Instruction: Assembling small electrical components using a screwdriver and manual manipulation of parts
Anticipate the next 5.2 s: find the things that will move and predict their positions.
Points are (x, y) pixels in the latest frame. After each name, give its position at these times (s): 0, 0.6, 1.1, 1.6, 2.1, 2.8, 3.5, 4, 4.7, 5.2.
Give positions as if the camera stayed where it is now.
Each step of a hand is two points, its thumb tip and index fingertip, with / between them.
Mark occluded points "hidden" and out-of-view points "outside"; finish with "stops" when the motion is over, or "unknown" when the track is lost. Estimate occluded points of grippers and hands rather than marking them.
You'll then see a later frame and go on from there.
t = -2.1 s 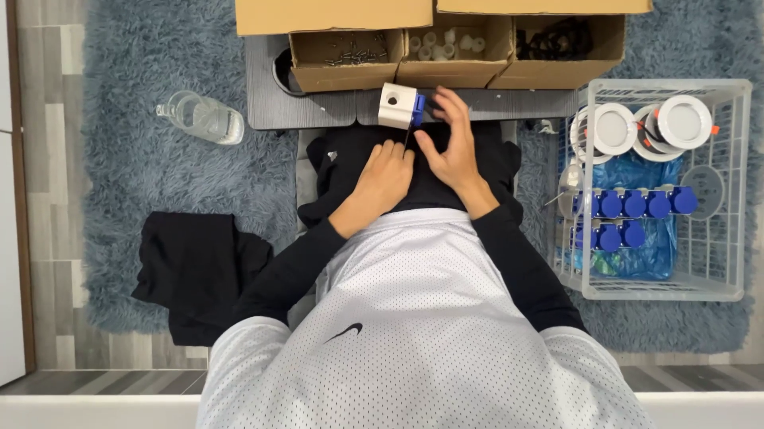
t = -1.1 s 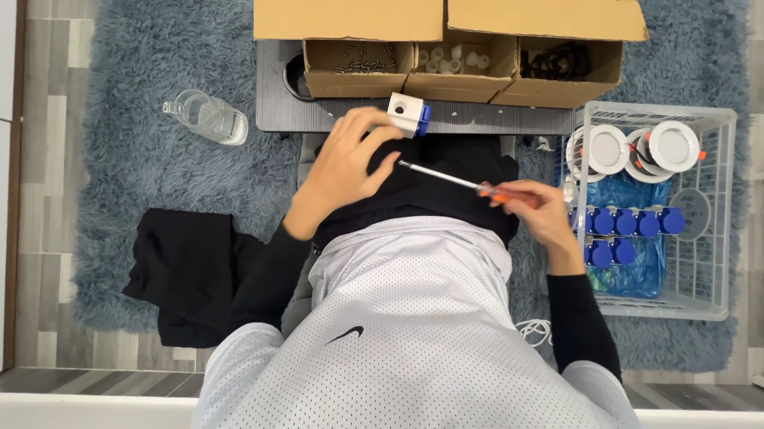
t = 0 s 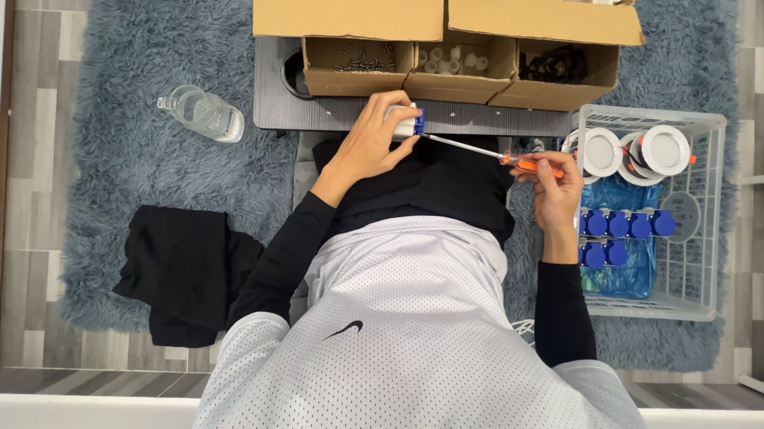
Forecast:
right hand: (546, 160)/(540, 154) (537, 156)/(527, 151) (519, 166)/(525, 154) (539, 152)/(521, 152) (537, 150)/(519, 146) (526, 148)/(524, 140) (524, 158)/(523, 148) (535, 144)/(521, 146) stops

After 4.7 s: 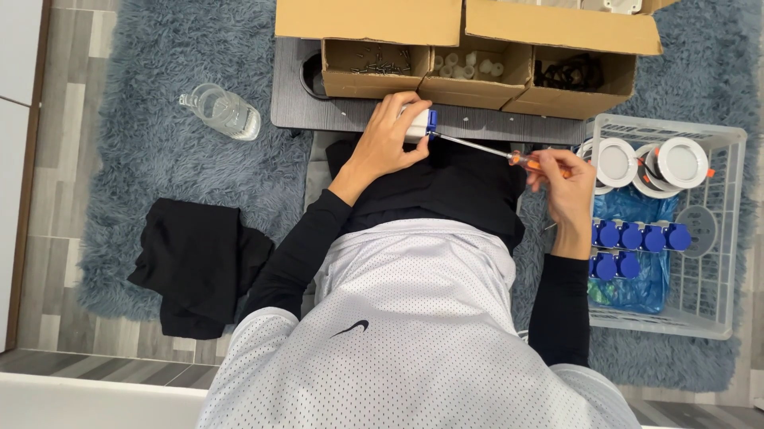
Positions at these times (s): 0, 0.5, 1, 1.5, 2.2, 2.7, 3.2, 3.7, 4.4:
orange-handled screwdriver: (503, 155) (501, 155) (503, 153) (510, 153) (519, 148) (520, 137) (507, 150) (503, 151) (500, 153)
left hand: (427, 137)/(431, 103) (427, 136)/(430, 102) (427, 136)/(429, 102) (432, 130)/(436, 97) (392, 69)/(384, 73) (423, 135)/(427, 95) (417, 143)/(431, 123) (429, 140)/(429, 126) (429, 134)/(428, 123)
right hand: (546, 152)/(539, 149) (552, 149)/(537, 149) (546, 156)/(540, 148) (553, 159)/(549, 153) (563, 160)/(558, 152) (565, 159)/(563, 142) (562, 155)/(555, 148) (555, 155)/(548, 148) (541, 155)/(536, 151)

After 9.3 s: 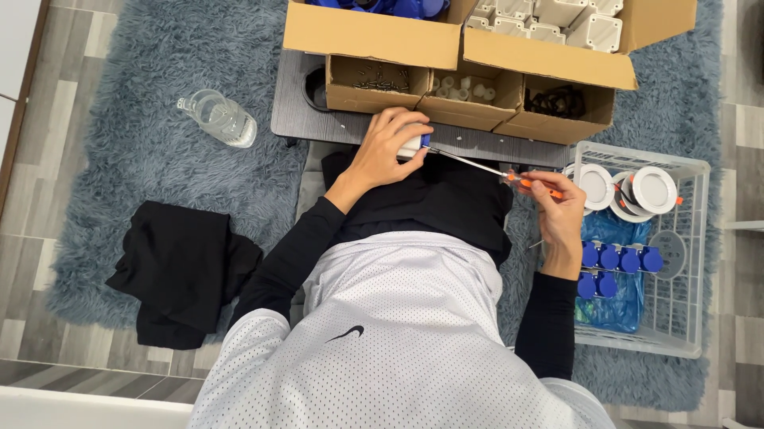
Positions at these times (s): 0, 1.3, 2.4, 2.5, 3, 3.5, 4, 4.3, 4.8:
left hand: (427, 149)/(431, 130) (428, 153)/(426, 116) (425, 146)/(423, 140) stops
right hand: (536, 181)/(534, 173) (558, 177)/(553, 167) (550, 175)/(546, 169) (549, 175)/(545, 168) (541, 172)/(533, 167) (512, 186)/(523, 162) (516, 184)/(522, 173) (525, 173)/(516, 171) (529, 175)/(519, 173)

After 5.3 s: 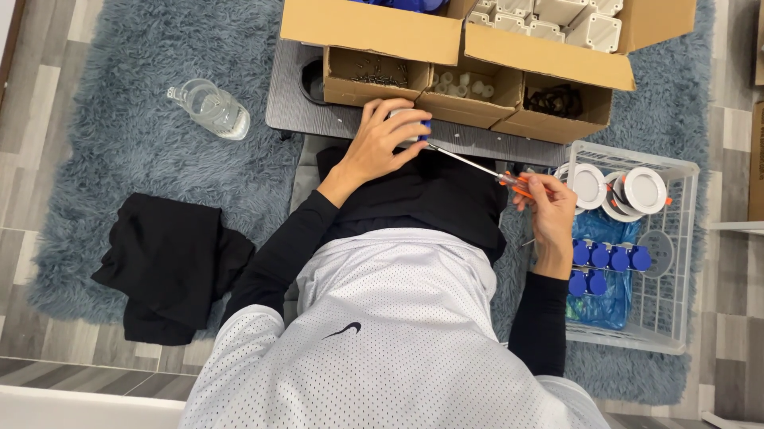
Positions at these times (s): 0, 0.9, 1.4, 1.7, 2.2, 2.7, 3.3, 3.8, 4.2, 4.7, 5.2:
orange-handled screwdriver: (493, 174) (501, 168) (500, 164) (498, 166) (489, 169) (490, 169) (487, 167) (480, 168) stops
left hand: (428, 141)/(428, 133) (394, 85)/(379, 95) (418, 144)/(424, 109) (411, 150)/(424, 126) (417, 145)/(415, 139) (416, 145)/(417, 138) (416, 146)/(418, 139) (414, 145)/(418, 139) stops
right hand: (535, 178)/(525, 173) (545, 179)/(536, 174) (543, 182)/(541, 169) (547, 179)/(543, 170) (538, 175)/(533, 169) (538, 175)/(534, 169) (531, 174)/(526, 167) (520, 172)/(512, 168) (527, 168)/(506, 163) (503, 179)/(508, 167) (506, 179)/(513, 168)

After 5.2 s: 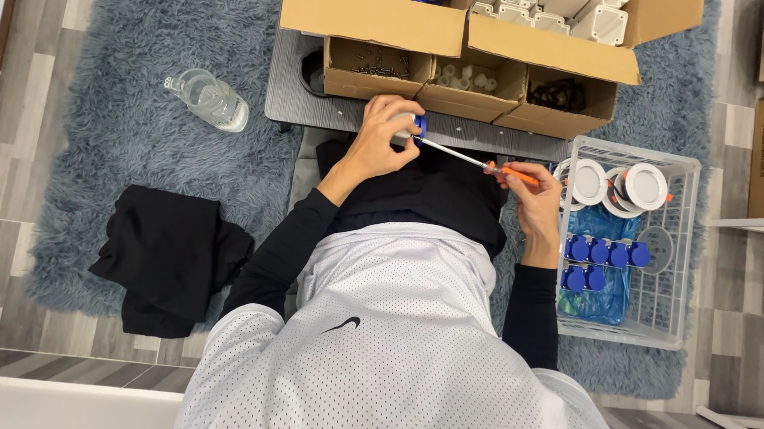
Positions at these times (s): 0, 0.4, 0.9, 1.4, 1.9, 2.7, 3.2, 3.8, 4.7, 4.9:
orange-handled screwdriver: (480, 163) (481, 165) (483, 165) (483, 165) (491, 166) (457, 183) (433, 194) stops
left hand: (412, 142)/(417, 134) (413, 143)/(418, 134) (413, 142)/(419, 135) (413, 142)/(419, 133) (423, 136)/(423, 128) (395, 81)/(394, 78) (424, 146)/(432, 126) (414, 152)/(433, 132) stops
right hand: (509, 175)/(516, 164) (519, 169)/(513, 164) (518, 170)/(515, 163) (519, 169)/(514, 164) (529, 175)/(527, 169) (492, 191)/(490, 182) (461, 200)/(460, 184) (483, 416)/outside (484, 419)/outside (478, 417)/outside

